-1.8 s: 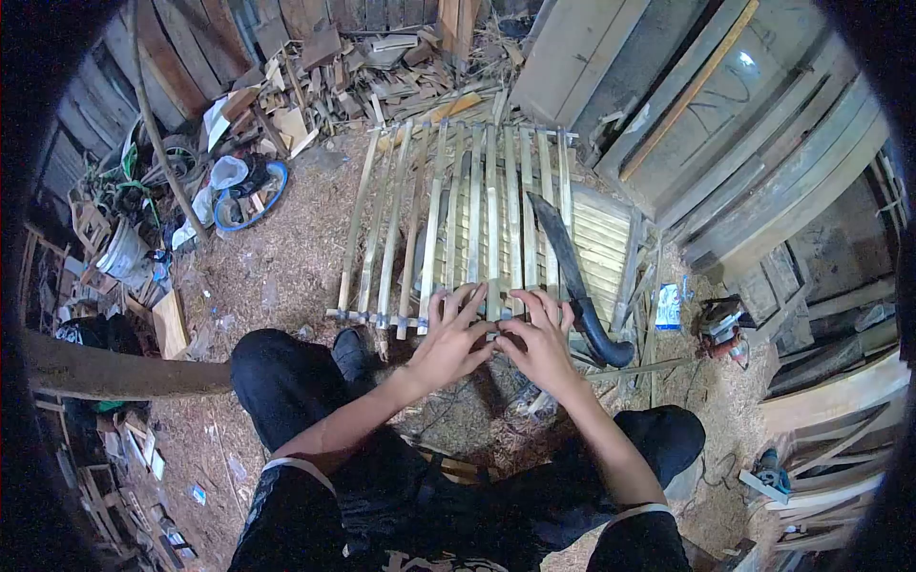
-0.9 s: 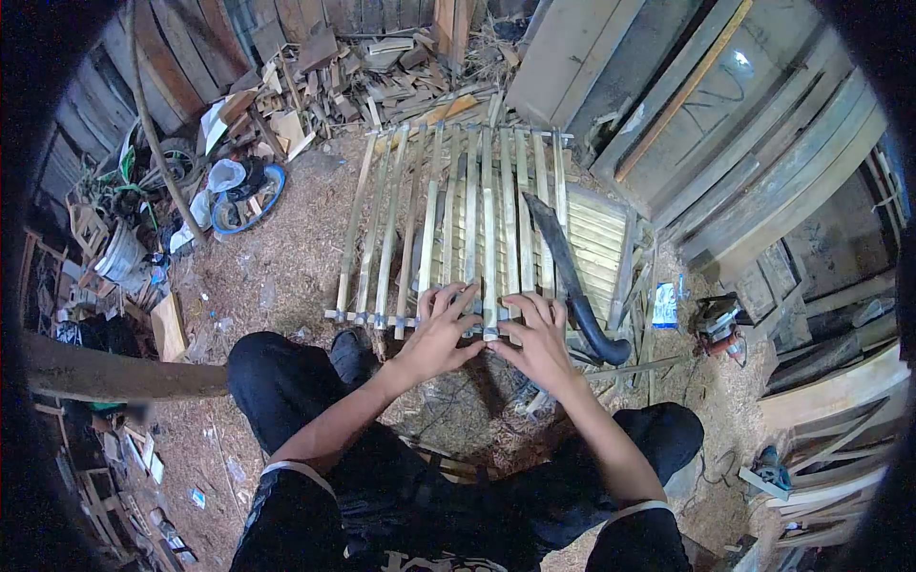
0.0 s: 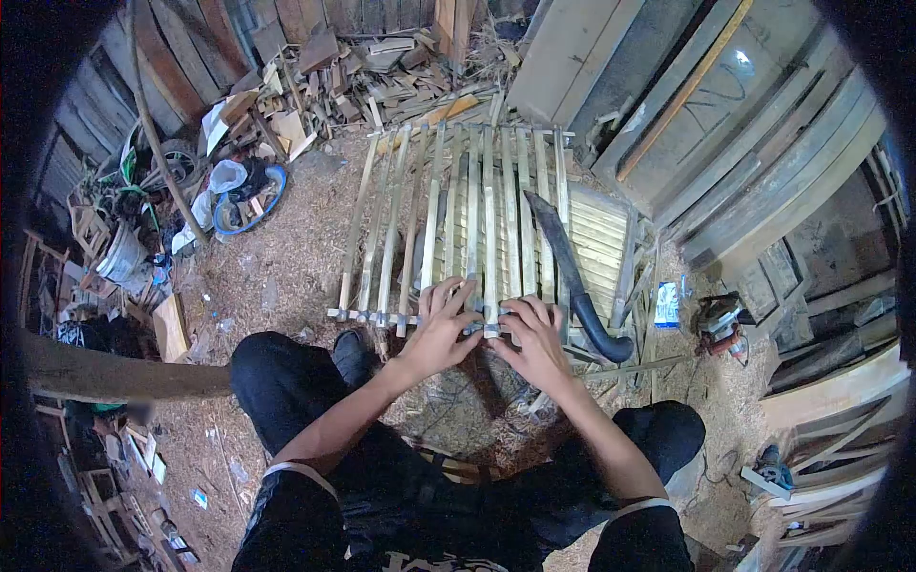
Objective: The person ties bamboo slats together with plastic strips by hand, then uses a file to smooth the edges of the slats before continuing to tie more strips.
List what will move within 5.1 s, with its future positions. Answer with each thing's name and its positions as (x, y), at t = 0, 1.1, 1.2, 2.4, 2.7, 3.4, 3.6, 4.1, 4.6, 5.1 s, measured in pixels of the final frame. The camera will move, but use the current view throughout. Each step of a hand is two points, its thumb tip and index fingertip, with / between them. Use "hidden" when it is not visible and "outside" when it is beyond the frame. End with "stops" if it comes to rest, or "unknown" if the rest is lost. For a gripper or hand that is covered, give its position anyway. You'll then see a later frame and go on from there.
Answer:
machete with black curved handle: (574, 283) (574, 283) (574, 283) (599, 270) (611, 257) stops
bamboo slat panel: (455, 227) (455, 225) (456, 226) (477, 225) stops
left hand: (477, 336)/(478, 320) (477, 336)/(480, 322) (476, 336)/(479, 323) (526, 354)/(529, 320) (531, 355)/(541, 316) (528, 358)/(550, 328) (533, 356)/(550, 326) (532, 354)/(551, 326) (536, 344)/(550, 325) (535, 342)/(554, 322)
right hand: (493, 343)/(502, 325) (498, 344)/(506, 327) (497, 344)/(506, 327) (600, 314)/(612, 294) (598, 300)/(607, 282) (562, 350)/(568, 326) (564, 345)/(567, 327) (567, 341)/(568, 330) (569, 339)/(569, 318) (596, 344)/(589, 308)

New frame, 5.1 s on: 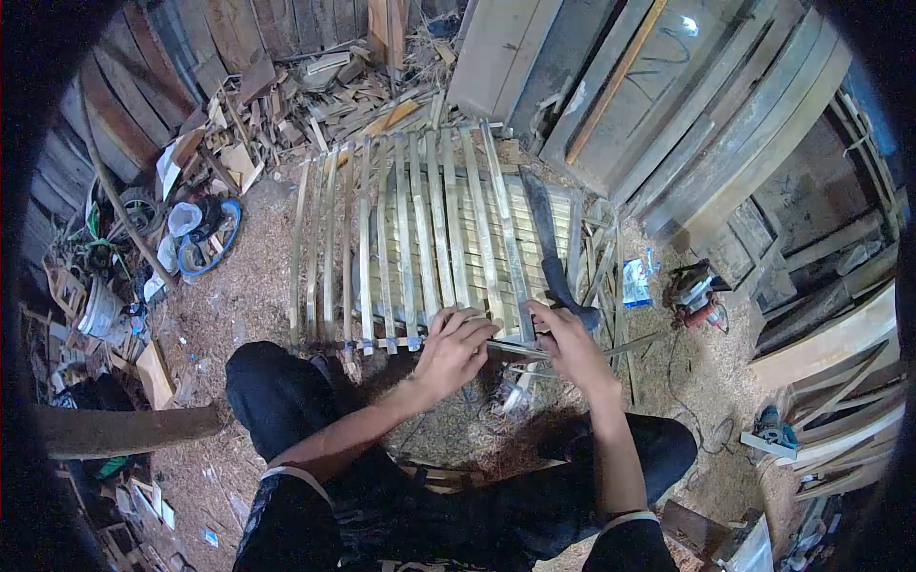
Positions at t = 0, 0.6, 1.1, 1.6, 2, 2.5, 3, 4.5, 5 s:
left hand: (481, 348)/(497, 326) (484, 354)/(499, 323) (458, 358)/(464, 317) (448, 351)/(450, 321) (459, 357)/(447, 324) (452, 359)/(444, 328) (452, 354)/(440, 327) (453, 349)/(441, 329) (439, 354)/(435, 320)
right hand: (547, 342)/(533, 305) (551, 337)/(529, 307) (552, 336)/(530, 307) (483, 348)/(475, 316) (472, 354)/(471, 314) (473, 355)/(469, 315) (473, 355)/(476, 302) (471, 356)/(468, 310) (450, 348)/(445, 317)

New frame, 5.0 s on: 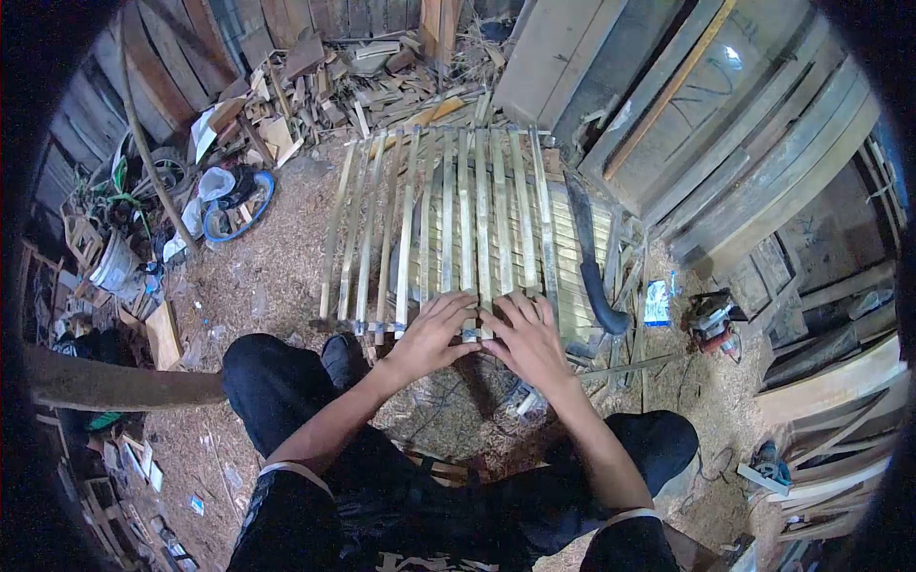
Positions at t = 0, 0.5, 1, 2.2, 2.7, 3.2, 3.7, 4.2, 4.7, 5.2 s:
left hand: (475, 346)/(476, 312) (474, 348)/(472, 314) (474, 348)/(469, 318) (473, 350)/(476, 323) (472, 349)/(476, 329) (471, 349)/(480, 328) stops
right hand: (487, 341)/(486, 310) (489, 343)/(484, 310) (486, 346)/(483, 318) (489, 351)/(486, 324) (498, 349)/(489, 328) (497, 351)/(487, 332) (493, 348)/(489, 328) (496, 348)/(503, 322) (495, 347)/(503, 325) (508, 354)/(507, 320)

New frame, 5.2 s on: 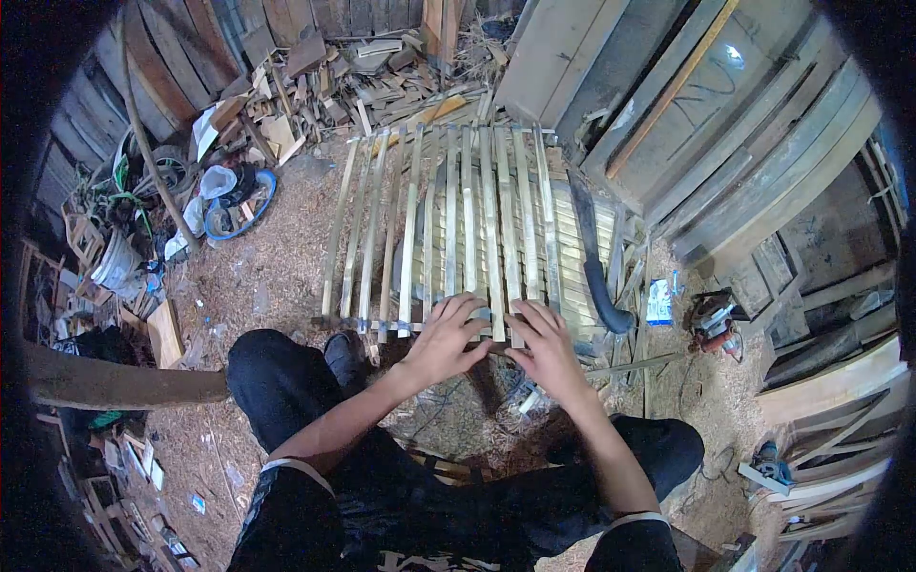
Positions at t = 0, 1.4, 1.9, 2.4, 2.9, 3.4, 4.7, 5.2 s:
left hand: (487, 344)/(487, 323) (505, 348)/(515, 324) (503, 346)/(516, 323) (503, 347)/(517, 325) (505, 348)/(517, 323) (504, 349)/(526, 326) (491, 343)/(493, 323) (503, 350)/(504, 326)
right hand: (512, 352)/(511, 318) (558, 340)/(541, 316) (545, 340)/(536, 320) (554, 341)/(540, 322) (563, 341)/(541, 323) (567, 336)/(560, 294) (514, 345)/(516, 324) (517, 346)/(520, 325)

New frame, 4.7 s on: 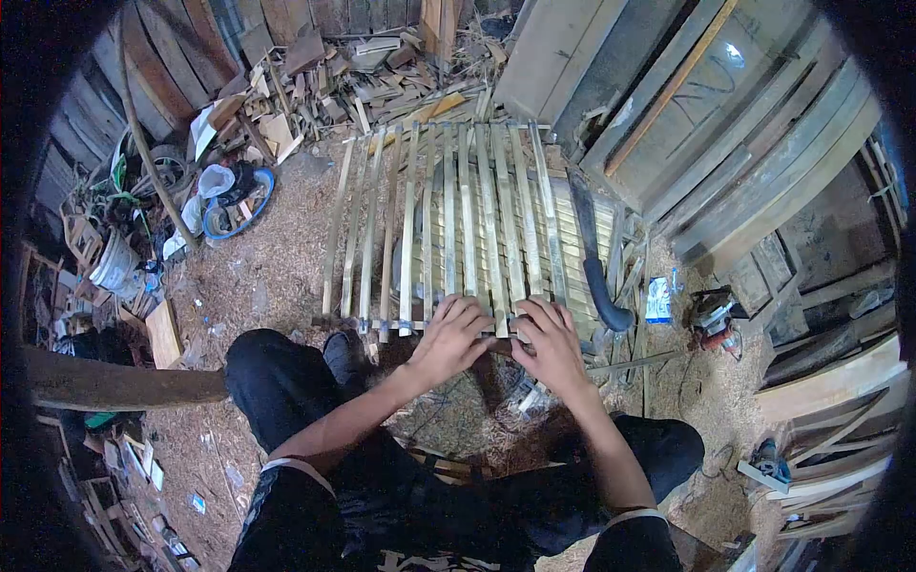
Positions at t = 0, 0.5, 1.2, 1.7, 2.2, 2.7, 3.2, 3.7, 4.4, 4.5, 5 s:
translucent plastic strip: hidden hidden (558, 403) (532, 390) (606, 359) (525, 373) (479, 382) (479, 377) (470, 377) stops
left hand: (490, 342)/(492, 322) (503, 349)/(504, 324) (527, 406)/(543, 393) (520, 408)/(537, 393) (521, 389)/(532, 366) (464, 389)/(470, 368) (437, 391)/(439, 370) (440, 402)/(453, 382) (439, 394)/(441, 385) (442, 393)/(445, 383) (458, 391)/(463, 381)
right hand: (514, 344)/(515, 323) (517, 344)/(519, 323) (563, 411)/(573, 398) (535, 393)/(539, 389) (612, 376)/(620, 364) (529, 397)/(544, 375) (492, 395)/(490, 386) (477, 400)/(484, 381) (470, 378)/(479, 361) (476, 376)/(480, 365) (473, 386)/(478, 378)

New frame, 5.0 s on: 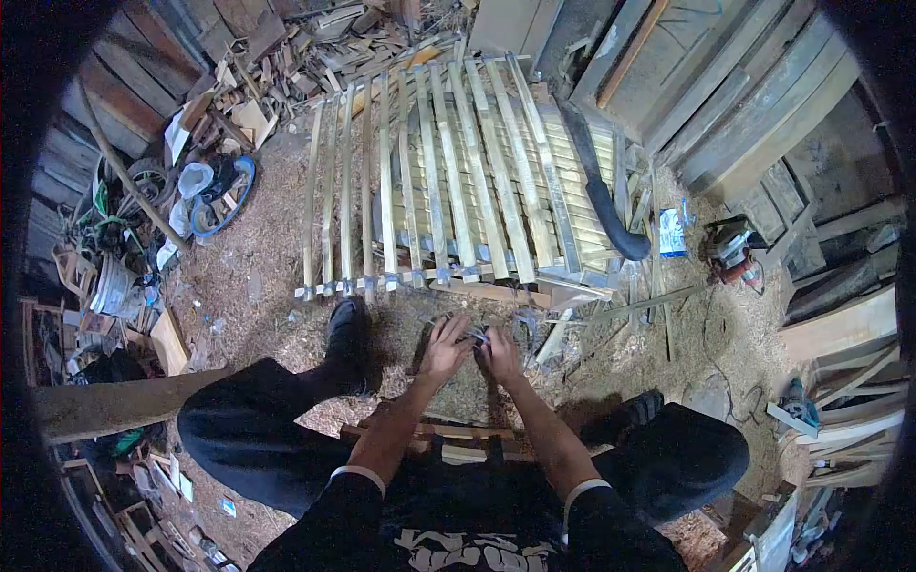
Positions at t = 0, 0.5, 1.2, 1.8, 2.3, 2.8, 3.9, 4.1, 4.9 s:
translucent plastic strip: (477, 336) (494, 351) (590, 333) (609, 295) (588, 301) (582, 297) (526, 292) (532, 268) (545, 281)
left hand: (468, 349)/(472, 337) (478, 355)/(482, 345) (561, 336)/(568, 323) (559, 293)/(566, 275) (516, 302)/(523, 274) (526, 305)/(535, 260) (504, 295)/(502, 276) (471, 250)/(461, 240) (521, 284)/(516, 231)
right hand: (484, 342)/(488, 332) (494, 357)/(502, 348) (606, 340)/(617, 335) (640, 314)/(647, 288) (637, 318)/(642, 307) (620, 300)/(620, 283) (545, 299)/(553, 260) (571, 279)/(561, 278) (563, 287)/(561, 278)

